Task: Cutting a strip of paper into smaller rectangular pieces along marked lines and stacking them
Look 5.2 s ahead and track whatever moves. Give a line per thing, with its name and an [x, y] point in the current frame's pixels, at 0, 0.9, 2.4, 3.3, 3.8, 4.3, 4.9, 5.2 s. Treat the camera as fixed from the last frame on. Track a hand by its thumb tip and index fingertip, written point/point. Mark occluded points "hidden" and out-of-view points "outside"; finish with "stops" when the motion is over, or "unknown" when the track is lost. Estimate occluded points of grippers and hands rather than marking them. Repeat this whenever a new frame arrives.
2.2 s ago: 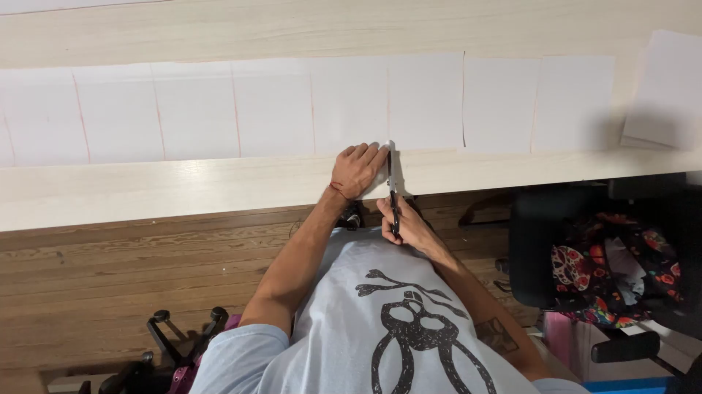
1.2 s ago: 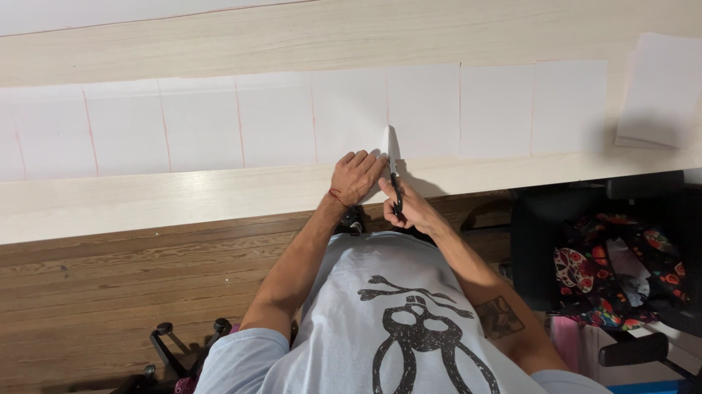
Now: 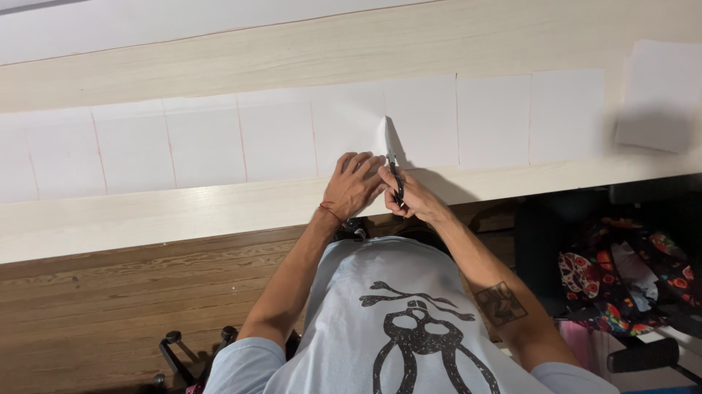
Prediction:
black-handled scissors: [394, 163] [389, 144] [590, 131] [597, 132] [604, 127] [617, 148] [610, 145] [627, 157]
paper strip with red lines: [225, 138] [222, 139] [210, 144] stops
white paper rectangle: [567, 116] [567, 116] [567, 116] [567, 116] [567, 116] [567, 116] [558, 134] [577, 131]
white paper rectangle: [494, 121] [494, 121] [494, 121] [437, 165] [493, 59] [502, 67] [499, 139] [511, 142]
white paper rectangle: hidden [421, 120] [440, 92] [478, 153] [581, 91] [556, 105] [533, 136] [561, 131]
left hand: [388, 183]/[385, 172] [392, 191]/[387, 171] [423, 137]/[430, 123] [461, 205]/[469, 189] [535, 139]/[563, 124] [532, 59]/[505, 14] [509, 125]/[520, 85] [540, 100]/[546, 93]
right hand: [382, 164]/[378, 181] [373, 138]/[384, 182] [553, 144]/[562, 144] [579, 142]/[570, 149] [594, 133]/[574, 144] [600, 154]/[588, 161] [595, 151]/[576, 160] [607, 160]/[596, 163]

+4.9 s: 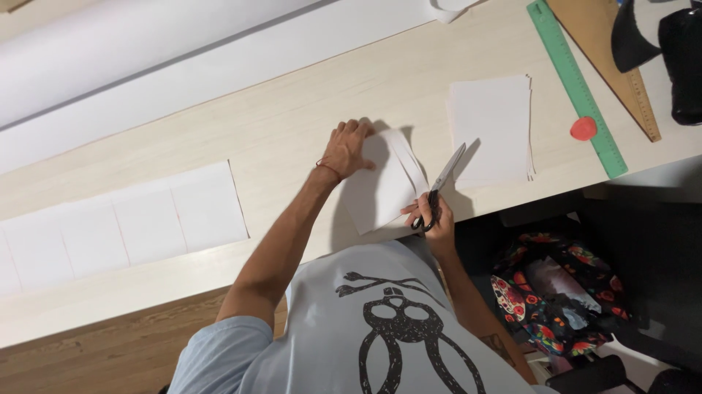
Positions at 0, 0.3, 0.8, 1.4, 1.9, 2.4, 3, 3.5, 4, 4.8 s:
black-handled scissors: [438, 187] [460, 195] [524, 239] [395, 182] [276, 217] [238, 252] [281, 262] [270, 257] [267, 255] [264, 249]
paper strip with red lines: [121, 227] [121, 227] [121, 227] [121, 227] [93, 234] [175, 201] [143, 214] [133, 216] [125, 214] [119, 216]
left hand: [373, 171]/[372, 133] [384, 147]/[388, 140] [475, 102]/[508, 63] [232, 195]/[218, 182] [175, 255]/[146, 243] [227, 229]/[207, 221] [244, 223]/[239, 223] [249, 220]/[249, 220] [247, 223]/[250, 221] [246, 226]/[248, 227]
right hand: [421, 196]/[414, 204] [440, 201]/[436, 204] [502, 239]/[495, 237] [382, 204]/[389, 203] [272, 243]/[281, 236] [233, 268]/[255, 281] [276, 271]/[282, 283] [257, 268]/[271, 277] [254, 266]/[268, 275] [250, 260]/[264, 270]

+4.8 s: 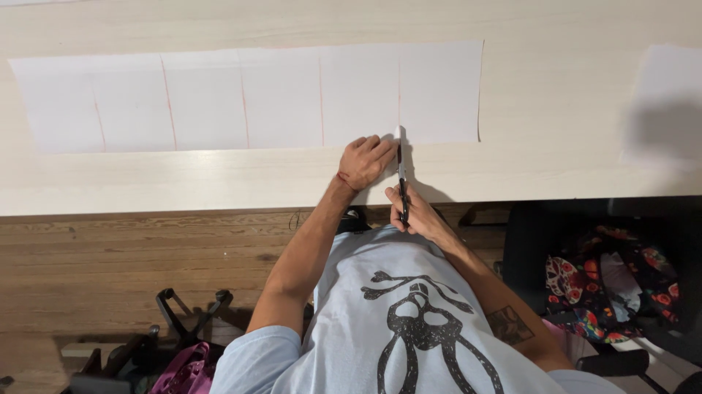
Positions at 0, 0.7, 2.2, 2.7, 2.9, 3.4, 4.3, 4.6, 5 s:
black-handled scissors: [401, 178] [403, 163] [404, 115] [405, 97] [409, 92] [386, 170] [331, 188] stops
paper strip with red lines: [246, 98] [245, 99] [247, 101] [246, 99] [236, 100] [206, 100] [203, 104] stops
left hand: [397, 149]/[394, 150] [397, 148]/[394, 149] [392, 144]/[385, 154] [394, 142]/[388, 152] [394, 142]/[389, 151] [330, 142]/[329, 132] [324, 145]/[320, 142] stops
right hand: [388, 187]/[390, 201] [389, 169]/[389, 185] [390, 117]/[389, 137] [388, 99]/[390, 119] [392, 93]/[393, 115] [379, 178]/[387, 220] [317, 196]/[324, 210] stops

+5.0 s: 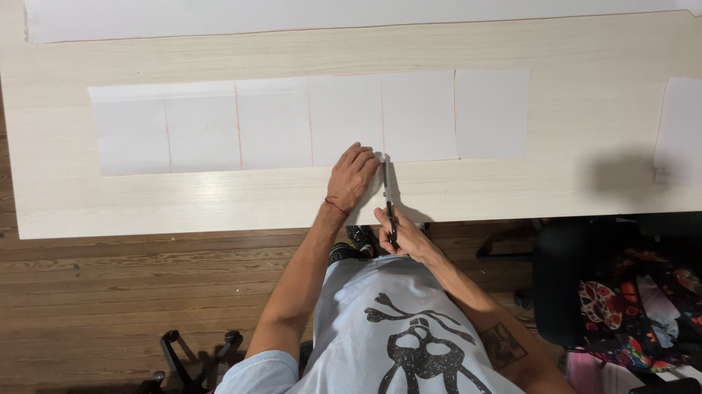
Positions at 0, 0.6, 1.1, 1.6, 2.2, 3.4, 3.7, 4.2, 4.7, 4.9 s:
black-handled scissors: [387, 200] [389, 190] [388, 180] [393, 170] [392, 169] [391, 147] [389, 134] [390, 121] [388, 113] [392, 109]
paper strip with red lines: [274, 123] [276, 126] [274, 126] [278, 125] [277, 125] [277, 123] [277, 123] [277, 123] [270, 125] [244, 128]
left hand: [381, 161]/[378, 162] [381, 166]/[379, 164] [379, 165]/[378, 165] [382, 172]/[381, 164] [395, 183]/[389, 162] [408, 197]/[391, 159] stops
right hand: [377, 207]/[378, 223] [376, 195]/[377, 210] [376, 182]/[376, 198] [379, 161]/[385, 209] [376, 162]/[381, 204] [375, 145]/[378, 175] [370, 130]/[385, 174] [371, 117]/[383, 157] [369, 110]/[376, 141] [372, 97]/[382, 142]

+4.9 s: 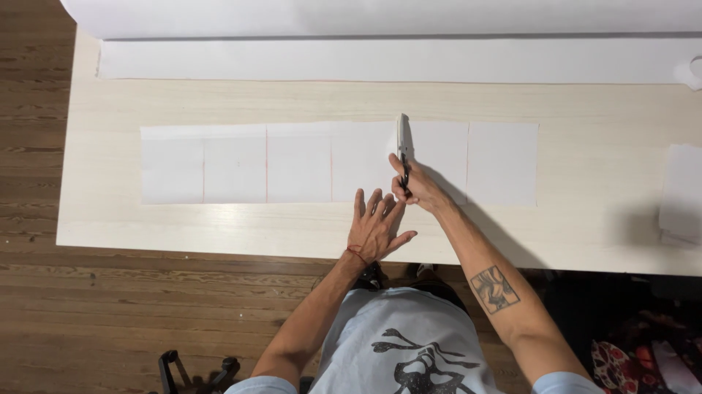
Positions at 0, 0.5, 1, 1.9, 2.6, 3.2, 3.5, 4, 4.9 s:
black-handled scissors: [404, 158] [485, 204] [565, 215] outside [608, 162] [655, 159] [650, 152] [635, 137] [465, 216]
stack of paper rectangles: [682, 197] [682, 197] [682, 197] [682, 197] [562, 160] [550, 155] [551, 161] [559, 155] [558, 157]
white paper rectangle: [502, 163] [502, 163] [502, 163] [495, 162] [483, 162] hidden hidden hidden hidden
white paper rectangle: [437, 162] [432, 167] [478, 128] [512, 158] [506, 157] [548, 163] [575, 167] hidden hidden
left hand: [416, 235]/[405, 200] [430, 201]/[427, 193] [454, 161]/[472, 146] [493, 158]/[479, 119] [474, 159]/[455, 140] [508, 158]/[484, 130] [549, 192]/[525, 142] [538, 208]/[552, 168] [339, 200]/[332, 170]
right hand: [386, 146]/[393, 186] [474, 203]/[479, 245] [564, 217]/[546, 230] outside [574, 168]/[595, 162] [618, 159]/[624, 168] [617, 153]/[622, 161] [606, 142]/[616, 146] [467, 237]/[461, 243]

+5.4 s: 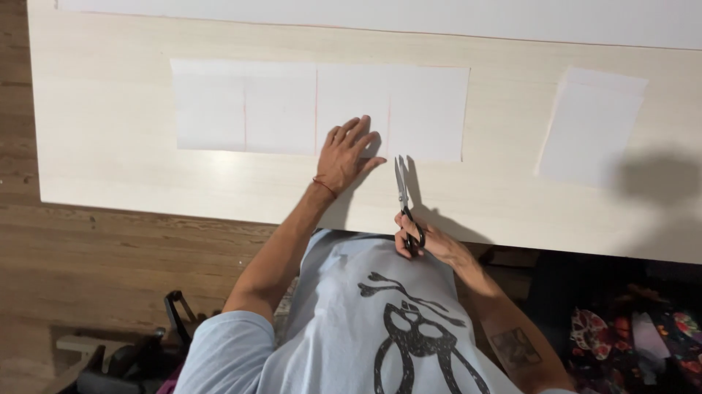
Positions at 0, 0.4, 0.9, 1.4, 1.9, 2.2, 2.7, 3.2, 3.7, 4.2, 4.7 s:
black-handled scissors: [404, 204] [392, 198] [393, 198] [392, 199] [391, 195] [393, 191] [392, 186] [394, 190] [391, 185] [391, 178] [392, 166]
paper strip with red lines: [317, 108] [319, 108] [320, 113] [320, 117] [314, 119] [315, 121] [317, 125] [316, 133] [319, 126] stops
left hand: [386, 159]/[376, 134] [387, 155]/[381, 150] [387, 158]/[387, 156] [389, 160]/[388, 160] [387, 161]/[386, 162] [388, 165]/[387, 165] [387, 171]/[386, 169] [386, 178]/[385, 177] [389, 203]/[387, 180] stops
right hand: [400, 211]/[399, 246] [381, 204]/[386, 245] [382, 205]/[379, 219] [381, 205]/[381, 219] [378, 201]/[380, 215] [380, 196]/[380, 210] [380, 189]/[378, 207] [381, 187]/[376, 220] [381, 181]/[370, 205] [378, 178]/[370, 202] [378, 163]/[372, 190]

